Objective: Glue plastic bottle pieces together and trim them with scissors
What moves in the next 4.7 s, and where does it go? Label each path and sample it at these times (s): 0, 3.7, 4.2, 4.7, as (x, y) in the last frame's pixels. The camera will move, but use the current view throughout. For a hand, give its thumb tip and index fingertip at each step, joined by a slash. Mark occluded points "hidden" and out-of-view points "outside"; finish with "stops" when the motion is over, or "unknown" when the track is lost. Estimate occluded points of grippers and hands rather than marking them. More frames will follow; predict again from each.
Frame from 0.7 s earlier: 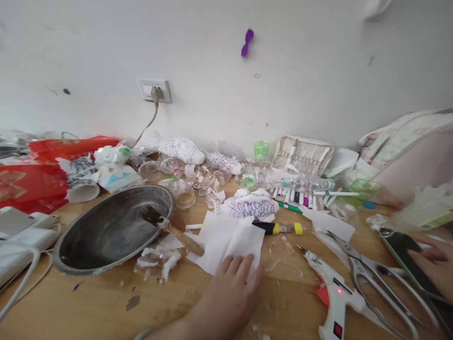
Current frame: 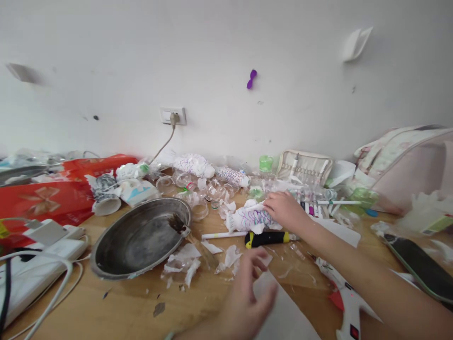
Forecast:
white paper fish with colored scales: (251, 217) (197, 146) stops
clear plastic bottle top piece: hidden (214, 186) (228, 173) (272, 315)
left hand: (273, 288)/(267, 261) (215, 189)/(216, 186) (211, 183)/(225, 186) (249, 331)/(259, 290)

